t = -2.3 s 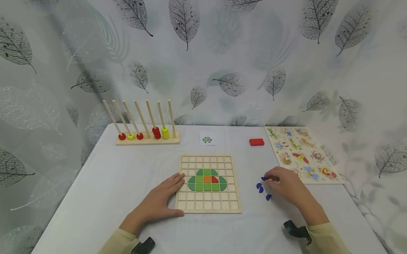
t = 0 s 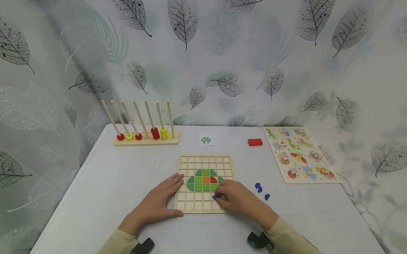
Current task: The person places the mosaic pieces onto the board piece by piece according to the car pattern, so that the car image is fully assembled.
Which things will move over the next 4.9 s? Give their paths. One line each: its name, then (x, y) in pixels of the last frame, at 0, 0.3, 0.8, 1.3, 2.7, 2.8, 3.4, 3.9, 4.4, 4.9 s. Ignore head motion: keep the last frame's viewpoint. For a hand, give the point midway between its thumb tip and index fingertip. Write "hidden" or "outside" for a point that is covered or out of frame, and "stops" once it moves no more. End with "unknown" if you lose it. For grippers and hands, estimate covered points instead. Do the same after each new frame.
right hand: (217, 200) (217, 201) (217, 201) (219, 200) (261, 178) (261, 179) (258, 186) stops

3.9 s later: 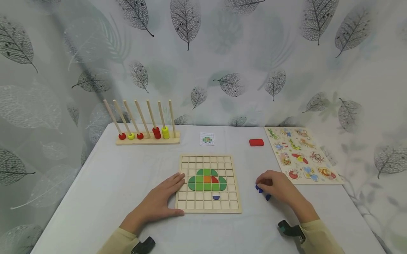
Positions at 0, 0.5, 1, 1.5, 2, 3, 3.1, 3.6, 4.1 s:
blue semicircle mosaic piece: (258, 187) (258, 186) (256, 185) (253, 182) (241, 181) (220, 190) (218, 190) (216, 194) (216, 194)
right hand: (259, 186) (259, 186) (257, 185) (256, 184) (244, 183) (222, 192) (220, 194) (217, 196) (217, 196)

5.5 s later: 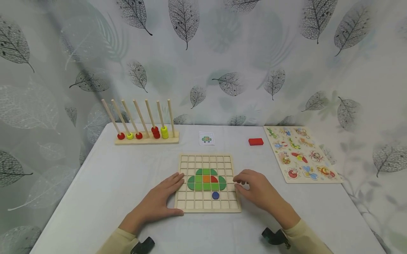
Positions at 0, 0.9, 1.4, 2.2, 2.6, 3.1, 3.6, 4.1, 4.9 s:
blue semicircle mosaic piece: (260, 189) (260, 189) (260, 189) (256, 189) (253, 189) (251, 186) (243, 183) (233, 182) (217, 187)
right hand: (236, 185) (259, 179) (261, 187) (258, 191) (256, 192) (253, 189) (245, 186) (235, 187) (219, 191)

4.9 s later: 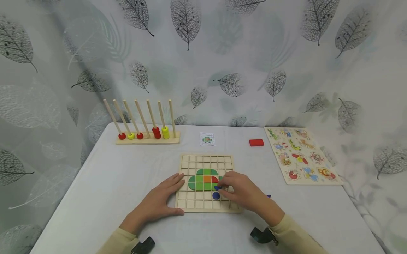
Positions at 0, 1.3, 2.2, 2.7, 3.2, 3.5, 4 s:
blue semicircle mosaic piece: (218, 188) (200, 196) stops
right hand: (220, 192) (201, 198) stops

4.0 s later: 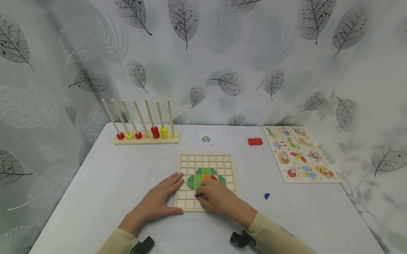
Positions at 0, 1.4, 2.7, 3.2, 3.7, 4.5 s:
right hand: (199, 198) (219, 188) (253, 182) (267, 187) (268, 196) (265, 196)

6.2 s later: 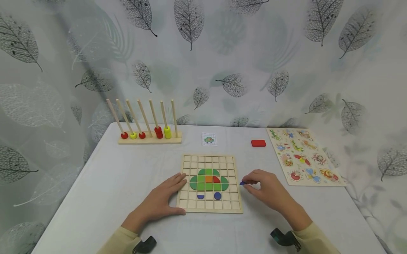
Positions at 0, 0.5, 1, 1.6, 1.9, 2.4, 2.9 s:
blue semicircle mosaic piece: (243, 183) (232, 181) (222, 182) (210, 185) (205, 188) (201, 192) hidden
right hand: (244, 186) (234, 184) (224, 184) (211, 188) (207, 189) (203, 194) unknown

